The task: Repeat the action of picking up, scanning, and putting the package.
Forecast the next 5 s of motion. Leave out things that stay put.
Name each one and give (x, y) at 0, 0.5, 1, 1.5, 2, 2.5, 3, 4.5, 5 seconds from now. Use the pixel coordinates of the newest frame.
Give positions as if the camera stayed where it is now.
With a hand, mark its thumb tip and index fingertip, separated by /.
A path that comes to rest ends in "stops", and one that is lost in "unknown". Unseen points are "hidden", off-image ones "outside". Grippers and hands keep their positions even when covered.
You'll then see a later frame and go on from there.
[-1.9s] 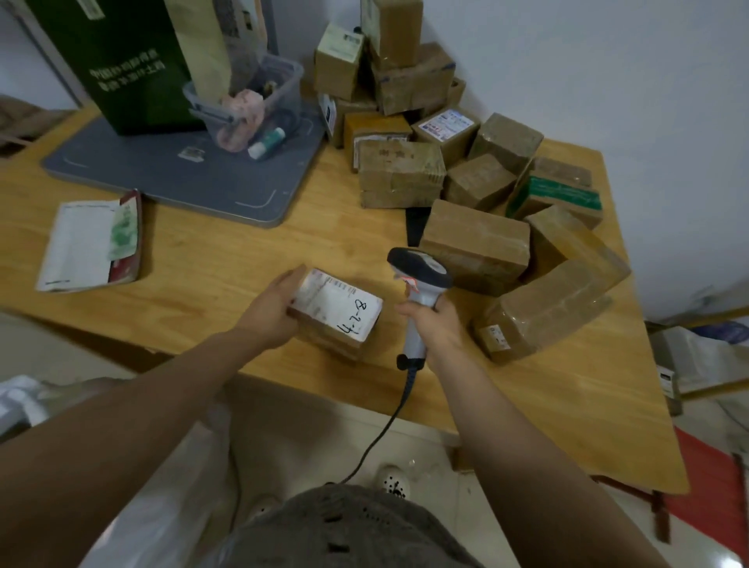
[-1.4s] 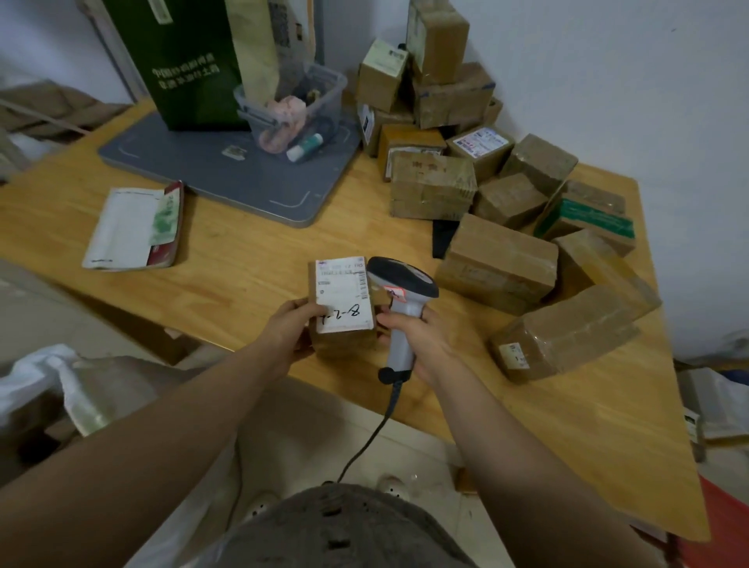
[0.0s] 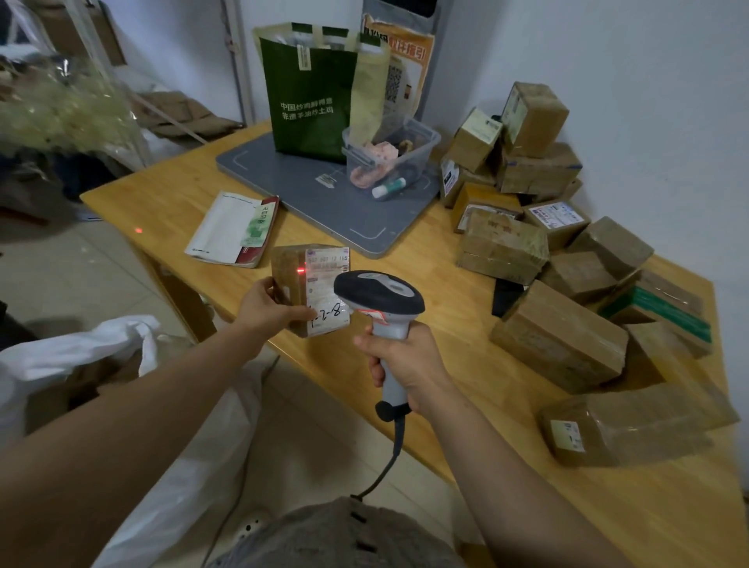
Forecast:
handheld barcode scanner: (386, 322) (288, 316) (220, 328) (226, 325) (454, 337) (665, 496) (609, 441) (472, 337) (455, 320)
small cardboard box marked 4-2-8: (311, 289) (167, 316) (12, 369) hidden hidden hidden hidden hidden hidden
taped cardboard box marked 4-1-3: (623, 425) (623, 425) (623, 425) (623, 425) (623, 425) (655, 416) (508, 384) (392, 280) (373, 274)
left hand: (314, 313)/(285, 285) (171, 318)/(159, 333) outside/(27, 389) (66, 349)/(79, 376) (406, 328)/(387, 286) (605, 456)/(596, 367) (472, 368)/(458, 360) (381, 313)/(357, 282) (363, 308)/(339, 277)
right hand: (354, 340)/(363, 340) (257, 340)/(269, 339) (192, 358)/(201, 354) (196, 353)/(206, 349) (418, 343)/(425, 340) (614, 469)/(628, 479) (560, 428)/(573, 434) (433, 341)/(441, 344) (415, 327)/(426, 333)

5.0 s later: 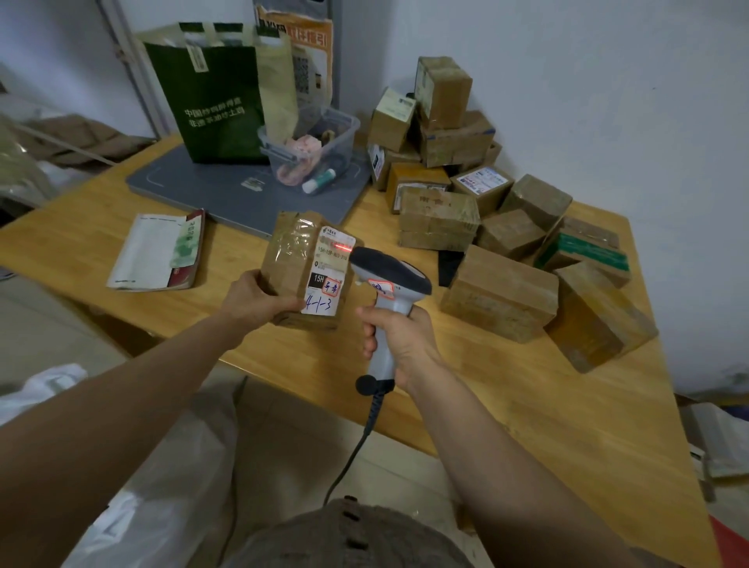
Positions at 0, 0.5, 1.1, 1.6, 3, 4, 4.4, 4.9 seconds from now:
handheld barcode scanner: (391, 297) (355, 288) (152, 355) (153, 355) (547, 359) (579, 394) (552, 363) (512, 318)
taped cardboard box marked 4-1-3: (308, 269) (266, 270) outside outside hidden hidden hidden hidden
long cardboard box with white label: (500, 293) (500, 293) (500, 293) (500, 293) (487, 295) (496, 355) (473, 290) (431, 260)
left hand: (306, 304)/(277, 279) (275, 304)/(243, 281) outside outside (461, 307)/(470, 265) (486, 392)/(469, 298) (459, 340)/(448, 255) (413, 323)/(394, 233)
right hand: (354, 312)/(366, 315) (320, 306)/(330, 308) (123, 395)/(131, 390) (127, 394)/(130, 386) (512, 359)/(518, 359) (548, 379)/(554, 386) (527, 344)/(521, 358) (467, 309)/(475, 318)

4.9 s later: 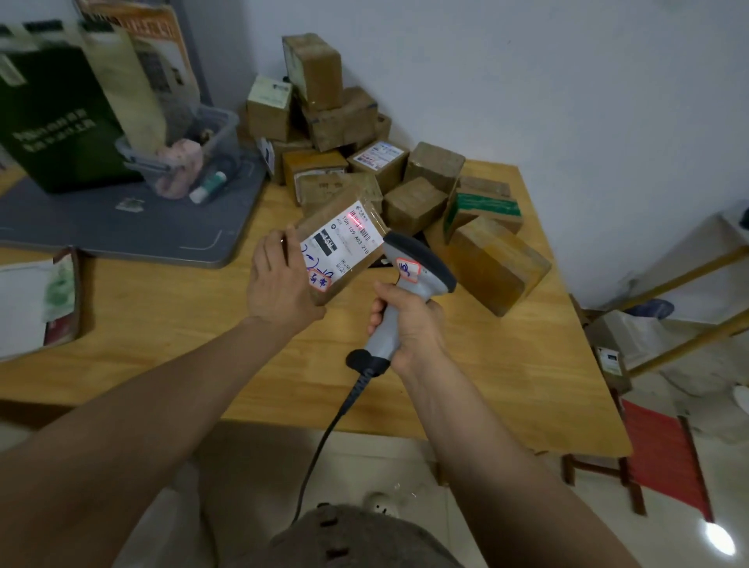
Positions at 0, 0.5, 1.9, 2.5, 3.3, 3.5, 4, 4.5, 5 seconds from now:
handheld barcode scanner: (410, 287) (391, 288) (14, 401) outside (361, 294) (468, 288) (575, 320) (548, 328) (481, 307)
long cardboard box with white label: (339, 246) (316, 244) outside outside hidden hidden hidden hidden hidden
cardboard box with yellow tape: (499, 263) (499, 263) (499, 263) (499, 263) (499, 263) (499, 263) (488, 262) (439, 294) (409, 296)
left hand: (328, 314)/(285, 228) (312, 312)/(265, 226) outside outside (282, 309)/(271, 259) (390, 281)/(394, 237) (496, 271)/(550, 240) (419, 347)/(447, 302) (405, 330)/(412, 305)
right hand: (367, 289)/(376, 296) (348, 285)/(357, 296) outside outside (327, 301)/(332, 303) (434, 289)/(441, 290) (541, 316)/(548, 315) (514, 325)/(521, 328) (452, 311)/(455, 323)

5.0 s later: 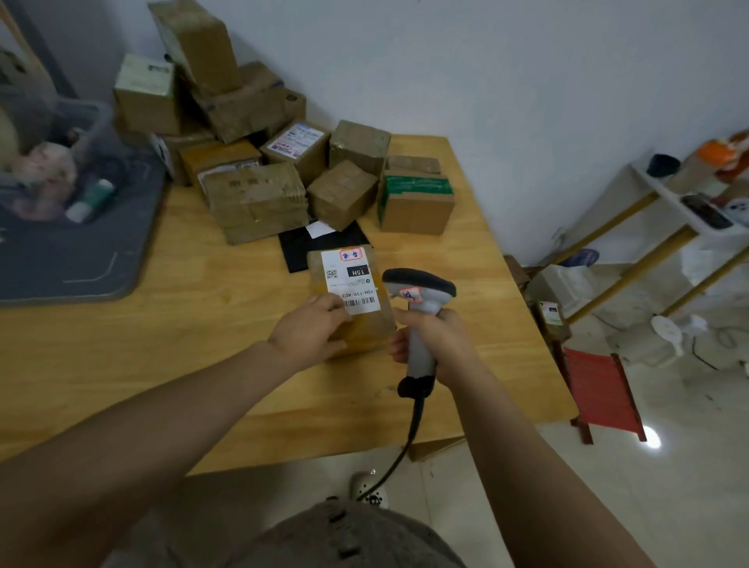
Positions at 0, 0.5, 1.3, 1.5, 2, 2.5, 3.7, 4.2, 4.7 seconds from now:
handheld barcode scanner: (420, 307) (404, 309) (398, 312) (402, 311) (411, 308) (248, 306) outside outside outside
cardboard box with yellow tape: (350, 296) (345, 297) (343, 301) (343, 302) (349, 300) (149, 328) outside outside outside
left hand: (347, 339)/(352, 309) (335, 338)/(335, 326) (324, 333)/(344, 313) (336, 339)/(341, 324) (327, 306)/(325, 310) (151, 363)/(137, 358) outside outside outside
right hand: (391, 315)/(396, 328) (374, 322)/(389, 329) (368, 328)/(385, 336) (372, 325)/(387, 334) (383, 309)/(399, 314) (215, 333)/(228, 323) outside outside outside

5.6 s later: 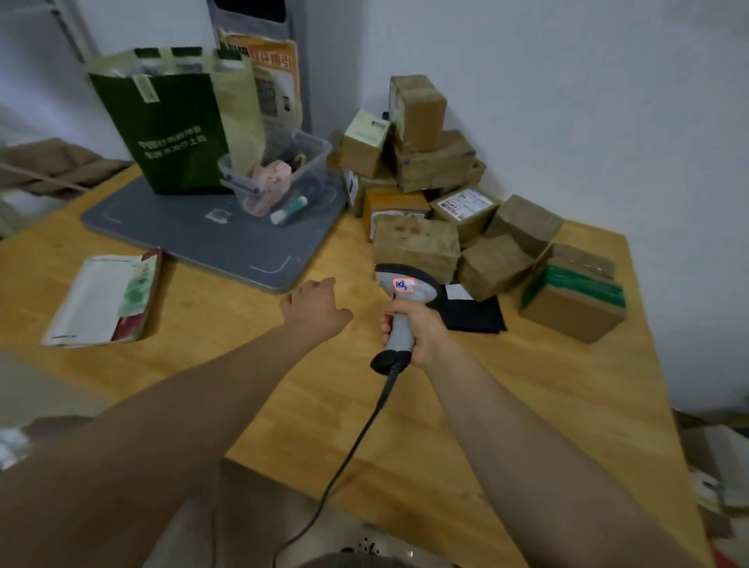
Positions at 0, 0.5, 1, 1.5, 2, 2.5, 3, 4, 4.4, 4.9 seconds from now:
handheld barcode scanner: (405, 299) (465, 246) (466, 248) (466, 272) (438, 308) (377, 316) (303, 316) (203, 326) (26, 410) (34, 415)
worn taped cardboard box: (417, 245) (417, 237) (420, 243) (386, 301) (363, 309) (298, 268) (209, 261) (37, 294) outside outside
left hand: (345, 311)/(329, 278) (383, 265)/(372, 242) (407, 269)/(418, 212) (374, 323)/(373, 285) (350, 337)/(325, 279) (295, 304)/(278, 293) (222, 299)/(206, 285) (83, 321)/(59, 325) outside outside
right hand: (380, 314)/(384, 315) (438, 252)/(448, 254) (441, 257)/(448, 260) (438, 280)/(442, 283) (411, 322)/(416, 325) (353, 340)/(359, 340) (281, 348)/(289, 349) (174, 358)/(188, 358) (2, 460)/(11, 456) (12, 461)/(23, 457)

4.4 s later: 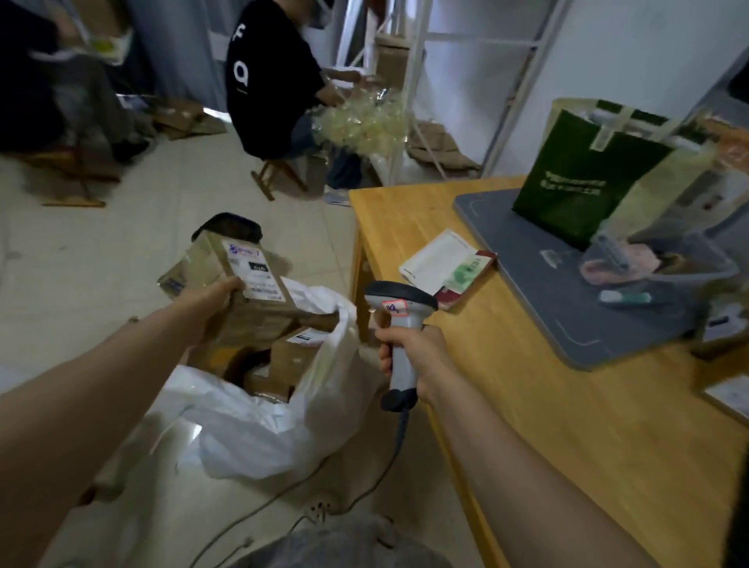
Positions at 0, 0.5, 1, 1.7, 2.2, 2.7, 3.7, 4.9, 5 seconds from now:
handheld barcode scanner: (404, 320) (391, 320) (404, 321) (660, 462) outside outside (685, 471) (695, 479) (692, 477)
worn taped cardboard box: (240, 287) (276, 322) (299, 313) hidden hidden hidden hidden hidden hidden
black plastic mailer bag: outside outside outside outside outside (644, 458) (569, 452) (560, 453) (560, 452)
left hand: (247, 283)/(231, 297) (263, 292)/(257, 328) (311, 332)/(305, 328) (570, 407)/(593, 388) outside (568, 491)/(591, 470) (555, 414)/(552, 417) (539, 405)/(532, 403) (540, 404)/(532, 401)
right hand: (376, 338)/(379, 339) (365, 336)/(370, 339) (379, 333)/(384, 337) (614, 447)/(618, 455) outside outside (639, 455)/(648, 476) (652, 465)/(662, 483) (649, 465)/(659, 483)

